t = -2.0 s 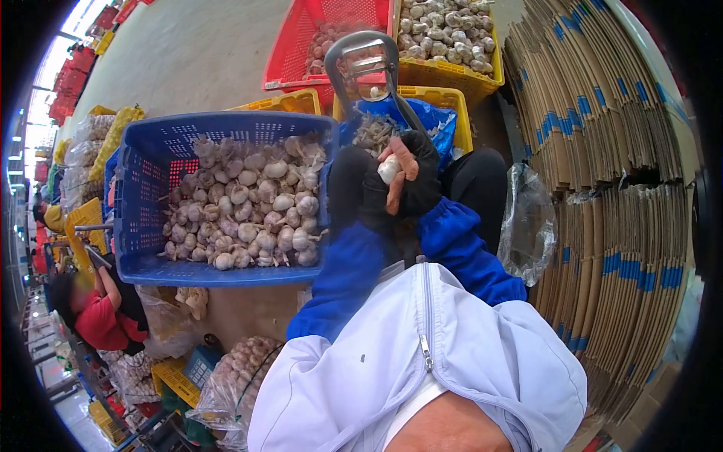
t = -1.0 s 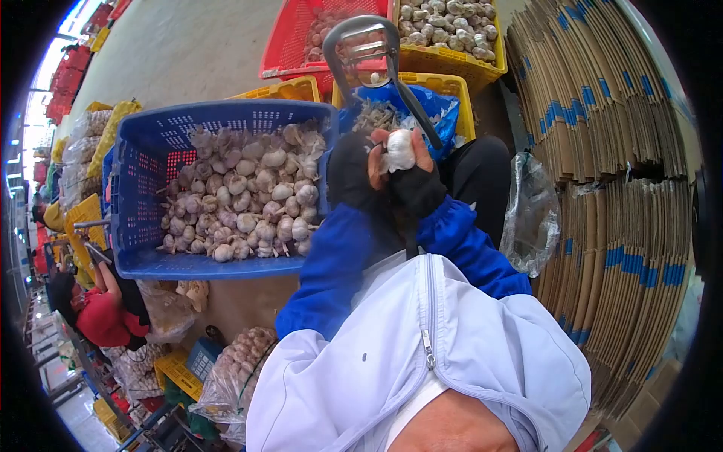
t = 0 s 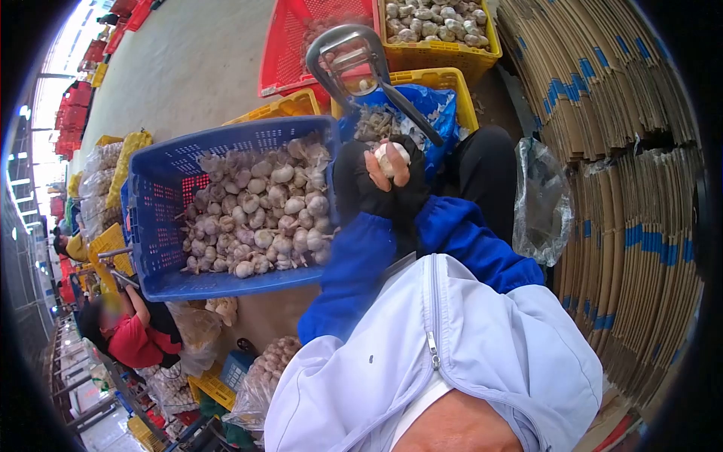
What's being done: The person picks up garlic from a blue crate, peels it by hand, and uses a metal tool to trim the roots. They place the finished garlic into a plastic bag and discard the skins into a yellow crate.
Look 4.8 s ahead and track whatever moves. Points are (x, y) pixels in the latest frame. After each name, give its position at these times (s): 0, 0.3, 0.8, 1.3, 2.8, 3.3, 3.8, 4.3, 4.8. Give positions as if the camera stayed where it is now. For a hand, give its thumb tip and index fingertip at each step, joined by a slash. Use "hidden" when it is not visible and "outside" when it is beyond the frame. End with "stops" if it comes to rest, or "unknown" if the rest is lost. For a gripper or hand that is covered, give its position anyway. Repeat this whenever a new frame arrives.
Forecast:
white garlic bulb: (392, 159) (392, 156) (388, 164) (371, 166) (552, 189) hidden hidden hidden hidden
white garlic bulb: hidden hidden hidden hidden (282, 165) (361, 124) (368, 110) stops
left hand: (370, 155)/(378, 146) (390, 161)/(384, 150) (392, 163)/(381, 147) (353, 147)/(366, 145) (286, 157)/(269, 149) (369, 128)/(362, 111) (375, 115)/(370, 103) (374, 105)/(372, 100) (379, 107)/(373, 95)
right hand: (398, 149)/(385, 153) (396, 138)/(384, 140) (399, 130)/(378, 143) (376, 142)/(375, 142) (544, 188)/(553, 183) (427, 128)/(433, 109) (427, 138)/(435, 122) (430, 139)/(443, 119) (417, 133)/(425, 120)

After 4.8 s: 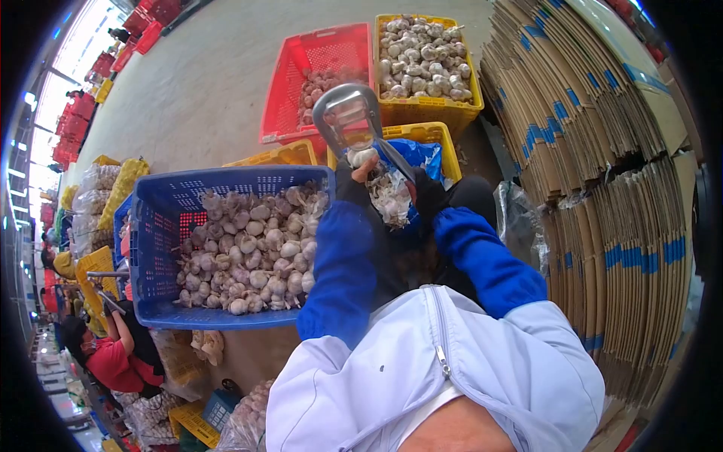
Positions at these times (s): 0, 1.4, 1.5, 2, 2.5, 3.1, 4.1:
white garlic bulb: (364, 159) (357, 169) (349, 165) (362, 161) (364, 160) (365, 195) (377, 205)
left hand: (374, 160)/(369, 149) (351, 163)/(349, 159) (348, 158)/(340, 160) (361, 157)/(365, 154) (353, 161)/(361, 152) (344, 192)/(363, 182) (341, 205)/(350, 197)
right hand: (406, 183)/(413, 171) (420, 186)/(429, 177) (419, 187)/(430, 176) (418, 189)/(432, 177) (409, 184)/(420, 174) (357, 199)/(351, 193) (382, 211)/(375, 190)

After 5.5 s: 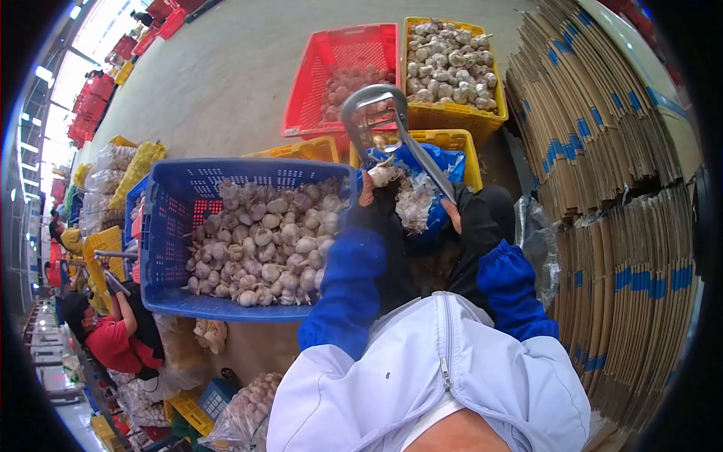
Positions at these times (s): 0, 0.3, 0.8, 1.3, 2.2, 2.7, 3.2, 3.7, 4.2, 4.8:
white garlic bulb: (382, 174) (389, 164) (385, 161) (365, 187) (391, 161) (389, 160) (381, 179) (390, 161) (387, 162) (376, 175)
left hand: (372, 172)/(385, 167) (372, 162)/(392, 157) (370, 158)/(384, 151) (349, 177)/(371, 174) (370, 157)/(395, 155) (364, 158)/(391, 154) (365, 179)/(384, 173) (358, 156)/(395, 154) (360, 152)/(392, 151) (364, 171)/(382, 168)
right hand: (446, 200)/(450, 188) (448, 199)/(454, 185) (433, 190)/(440, 183) (437, 194)/(442, 188) (443, 199)/(452, 188) (428, 190)/(438, 180) (435, 193)/(442, 187) (443, 199)/(447, 193) (438, 196)/(448, 189) (428, 183)/(434, 178)

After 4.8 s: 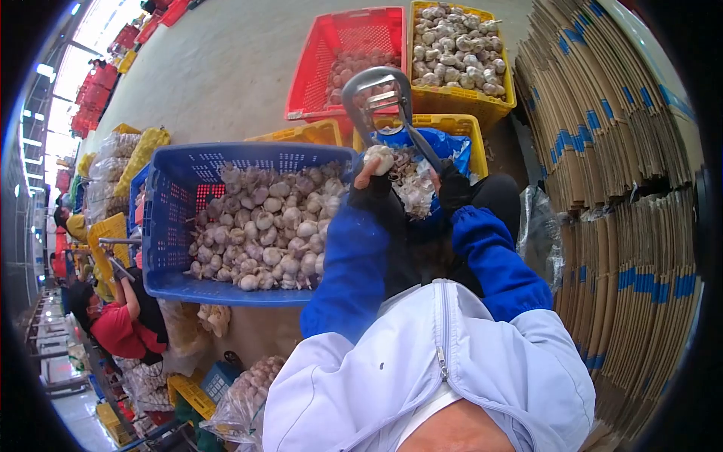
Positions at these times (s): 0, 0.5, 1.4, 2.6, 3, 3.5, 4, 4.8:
white garlic bulb: (378, 159) (410, 191) (407, 203) (427, 202) (409, 213) (386, 209) (413, 211) (417, 214)
left hand: (366, 155)/(384, 152) (392, 191)/(403, 183) (390, 198)/(402, 196) (394, 203)/(383, 194) (396, 203)/(410, 199) (366, 202)/(390, 206) (402, 207)/(408, 199) (399, 210)/(400, 201)
right hand: (431, 168)/(437, 164) (406, 180)/(402, 185) (401, 197)/(390, 199) (448, 183)/(425, 188) (420, 195)/(413, 194) (407, 184)/(407, 177) (427, 195)/(417, 197) (424, 196)/(417, 198)

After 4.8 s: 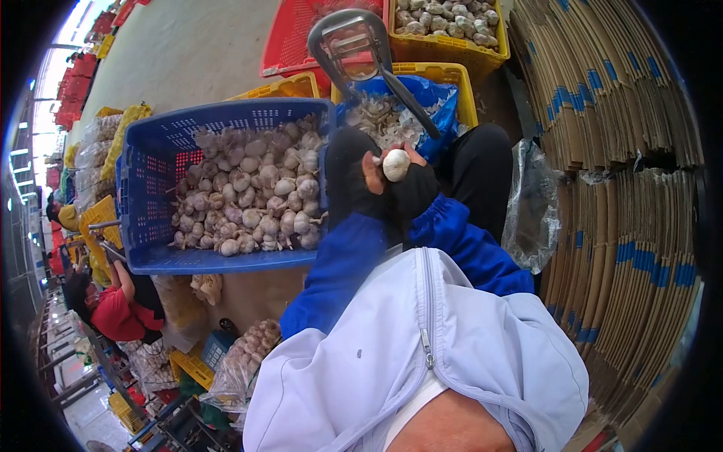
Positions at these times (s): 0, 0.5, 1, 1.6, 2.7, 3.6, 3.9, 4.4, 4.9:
white garlic bulb: (395, 165) (389, 168) (386, 163) (396, 165) (377, 177) (376, 179) (351, 168) (364, 179) (374, 177)
left hand: (374, 161)/(376, 151) (394, 167)/(395, 152) (388, 171)/(380, 153) (384, 164)/(384, 150) (364, 172)/(384, 166) (347, 162)/(381, 169) (327, 158)/(360, 156) (337, 160)/(364, 162) (362, 155)/(391, 163)
right hand: (402, 145)/(395, 148) (432, 131)/(416, 131) (387, 167)/(383, 148) (409, 157)/(389, 159) (398, 158)/(395, 154) (380, 183)/(383, 178) (400, 188)/(403, 172) (369, 197)/(362, 174) (403, 146)/(400, 139)

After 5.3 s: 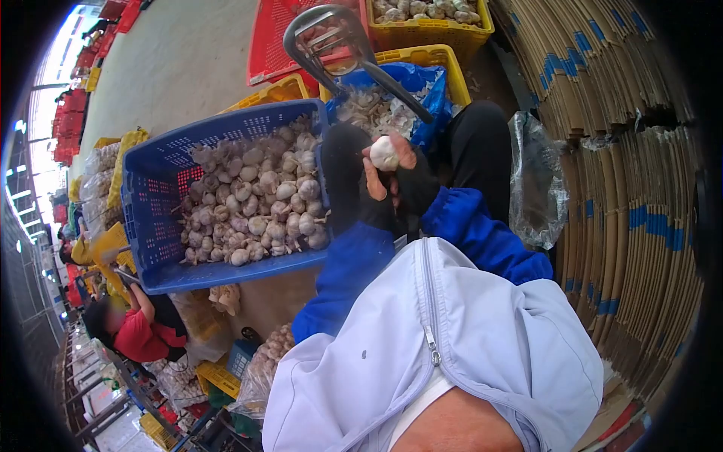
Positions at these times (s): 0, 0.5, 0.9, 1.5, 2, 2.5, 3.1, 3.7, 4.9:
white garlic bulb: (384, 154) (522, 159) hidden hidden hidden hidden hidden hidden hidden
white garlic bulb: hidden hidden (311, 187) (320, 134) (347, 90) (344, 84) (345, 84) (340, 113) (391, 118)
left hand: (368, 160)/(392, 172) (282, 187)/(284, 188) (312, 194)/(302, 179) (298, 131)/(315, 120) (314, 90)/(347, 76) (315, 92)/(344, 77) (316, 85)/(339, 75) (328, 105)/(337, 97) (382, 123)/(384, 108)
right hand: (399, 135)/(378, 143) (528, 145)/(515, 136) (533, 142)/(531, 134) (415, 115)/(421, 105) (419, 119)/(422, 111) (418, 121)/(432, 106) (411, 111)/(419, 94) (405, 105)/(414, 88) (400, 97)/(380, 112)

